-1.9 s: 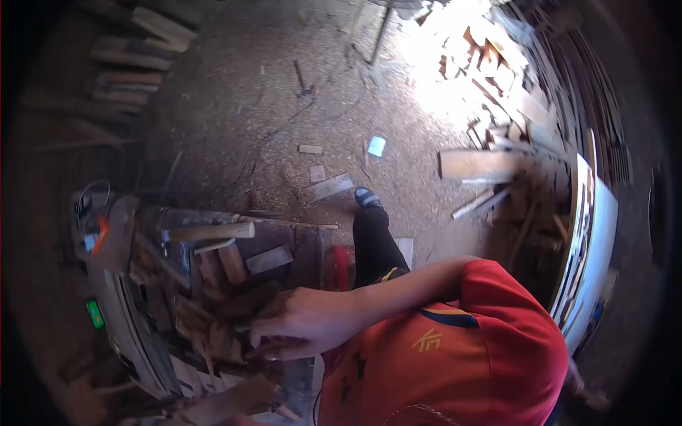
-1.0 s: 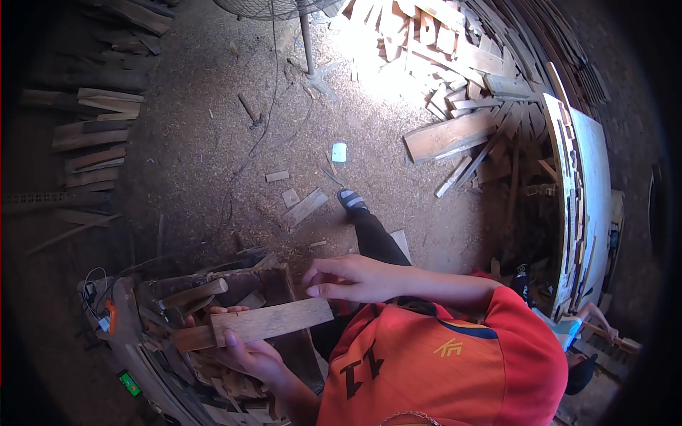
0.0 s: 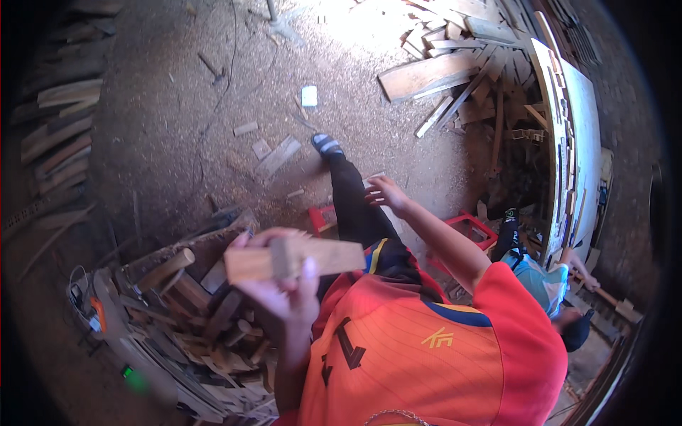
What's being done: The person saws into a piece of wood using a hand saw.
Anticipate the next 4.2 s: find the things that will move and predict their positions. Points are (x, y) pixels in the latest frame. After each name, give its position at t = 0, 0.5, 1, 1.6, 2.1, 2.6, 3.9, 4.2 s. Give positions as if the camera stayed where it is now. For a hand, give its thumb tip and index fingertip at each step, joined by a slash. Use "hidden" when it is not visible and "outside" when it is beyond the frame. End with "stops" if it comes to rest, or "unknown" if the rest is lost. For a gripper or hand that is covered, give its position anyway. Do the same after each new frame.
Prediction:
flat wooden board with a narrower stepped end: (298, 259) (366, 140) (364, 119) (345, 142) (304, 213) (322, 237) outside (339, 418)
long curved pale wood piece: (434, 116) (434, 116) (433, 120) (407, 114) (305, 113) (246, 133) (169, 237) (191, 322)
left hand: (311, 259)/(236, 234) (368, 138)/(345, 126) (364, 112)/(342, 113) (342, 134)/(322, 131) (296, 209)/(274, 201) (314, 227)/(285, 213) outside outside
right hand: (373, 179)/(370, 182) (401, 154)/(405, 158) (420, 140)/(428, 146) (409, 136)/(404, 138) (339, 165)/(327, 158) (308, 200)/(294, 178) (286, 236)/(262, 220) (285, 299)/(263, 284)

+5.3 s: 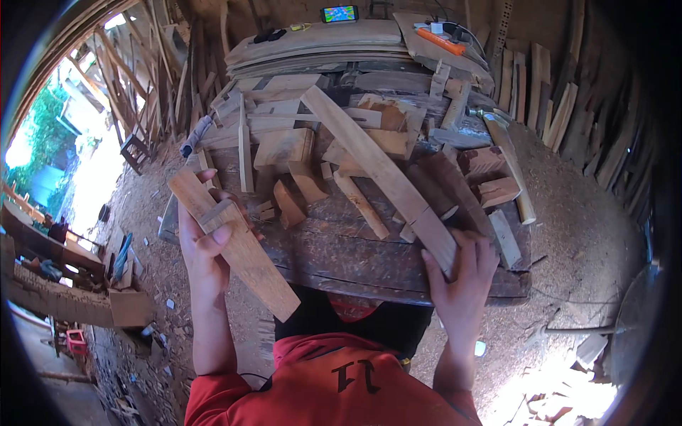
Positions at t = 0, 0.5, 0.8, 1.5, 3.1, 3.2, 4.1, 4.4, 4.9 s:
flat wooden board with a narrower stepped end: (237, 247) (210, 272) (178, 301) (194, 287) (347, 123) (354, 123) (381, 147) stops
long curved pale wood piece: (386, 176) (398, 177) (326, 187) (272, 238) (256, 225) (256, 225) (261, 228) (261, 230) (250, 222)
small wavy reddish wood block: (360, 204) (360, 204) (360, 204) (360, 204) (360, 204) (360, 204) (358, 211) (344, 215) (344, 215)
left hand: (228, 221)/(209, 169) (179, 248)/(158, 208) (149, 286)/(134, 254) (169, 272)/(160, 236) (202, 106)/(235, 68) (225, 106)/(242, 78) (280, 252)/(274, 212) (281, 247)/(282, 211) (272, 240)/(277, 193)
right hand: (435, 254)/(458, 231) (446, 254)/(467, 227) (421, 276)/(435, 240) (358, 277)/(354, 232) (336, 184)/(351, 129) (352, 182)/(368, 131) (384, 229)/(388, 201) (365, 245)/(364, 197) (363, 244)/(347, 181)

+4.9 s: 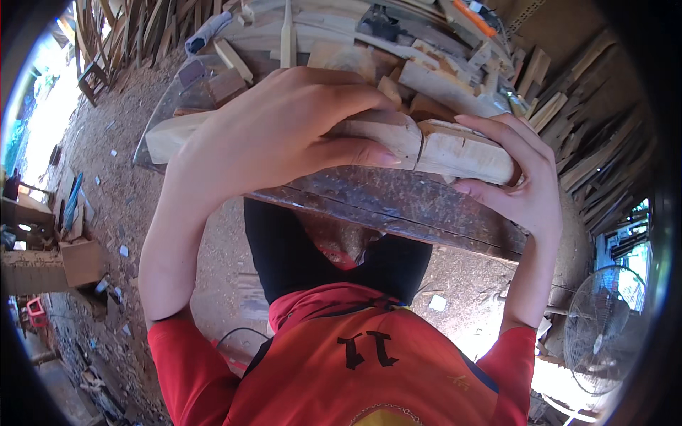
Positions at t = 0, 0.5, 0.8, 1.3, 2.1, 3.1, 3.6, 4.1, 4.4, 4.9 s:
long curved pale wood piece: (346, 138) (480, 107) (512, 82) (511, 95) (511, 25) hidden hidden hidden outside (334, 214)
left hand: (379, 167)/(393, 109) (451, 139)/(554, 82) (448, 109)/(504, 33) (472, 111)/(500, 44) (512, 69)/(465, 9) unknown
right hand: (466, 187)/(473, 121) (551, 182)/(585, 133) (580, 166)/(614, 125) (543, 162)/(594, 144) unknown

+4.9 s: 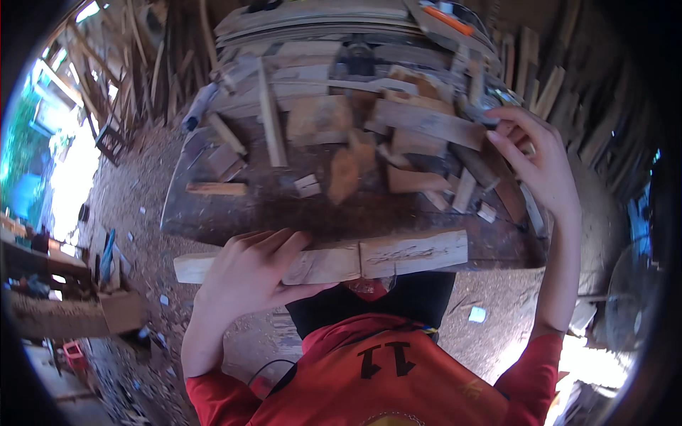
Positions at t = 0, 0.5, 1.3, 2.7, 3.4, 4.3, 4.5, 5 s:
long curved pale wood piece: (325, 263) (235, 249) (310, 278) (552, 255) (554, 256) stops
hand saw with a pale wrapped handle: (200, 105) (200, 105) outside (552, 259) (548, 267) (537, 274) (551, 274) (570, 268)
left hand: (326, 285)/(298, 246) (242, 272)/(213, 252) (311, 304)/(288, 264) (552, 270)/(554, 248) (555, 270)/(543, 256) (554, 273)/(538, 253) stops
right hand: (496, 135)/(493, 116) (184, 106)/(218, 95) (379, 20)/(385, 36) (533, 284)/(525, 286) (521, 281)/(520, 278) (516, 276)/(514, 273) (521, 273)/(516, 272) (531, 277)/(520, 280)

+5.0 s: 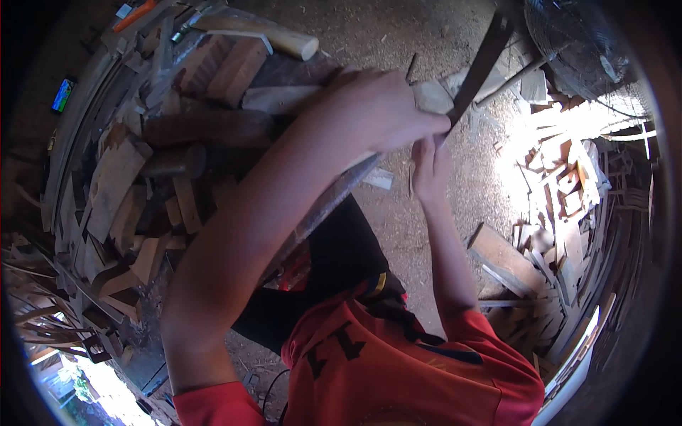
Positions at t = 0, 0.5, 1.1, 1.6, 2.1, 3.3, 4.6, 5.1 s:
long curved pale wood piece: (426, 98) (425, 96) (429, 95) (423, 97) (429, 98) (425, 98) (427, 93) (447, 96)
hand saw with a pale wrapped handle: (472, 83) (454, 86) (470, 81) (443, 95) (444, 122) (440, 109) (464, 74) (460, 130)
left hand: (441, 127)/(392, 120) (443, 129)/(400, 123) (449, 131)/(395, 118) (447, 130)/(390, 118) (437, 125)/(410, 121) (443, 127)/(393, 117) (448, 122)/(407, 110) (452, 127)/(417, 106)
right hand: (426, 139)/(419, 151) (420, 140)/(414, 151) (421, 137)/(415, 140) (415, 138)/(413, 131) (412, 145)/(408, 148) (404, 141)/(402, 143) (428, 136)/(421, 151) (433, 165)/(429, 180)

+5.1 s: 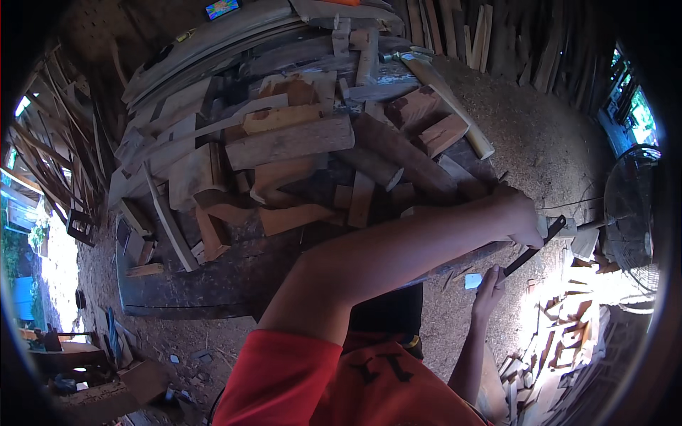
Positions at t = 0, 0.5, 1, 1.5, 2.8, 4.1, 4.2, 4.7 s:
long curved pale wood piece: (541, 226) (537, 220) (537, 209) (525, 215) (533, 220) (532, 212) (529, 208) (530, 214)
hand saw with a pale wrapped handle: (530, 251) (536, 255) (543, 252) (570, 258) (549, 221) (560, 231) (563, 234) (550, 224)
left hand: (535, 247)/(519, 222) (530, 242)/(515, 218) (525, 230)/(509, 207) (522, 238)/(503, 213) (528, 242)/(510, 221) (525, 227)/(538, 172) (529, 227)/(543, 171) (529, 226)/(543, 169)
right hand: (500, 268)/(490, 278) (526, 304)/(524, 296) (549, 319)/(551, 307) (590, 314)/(594, 294) (561, 239)/(564, 245) (571, 249)/(573, 234) (580, 256)/(578, 241) (572, 247)/(570, 237)

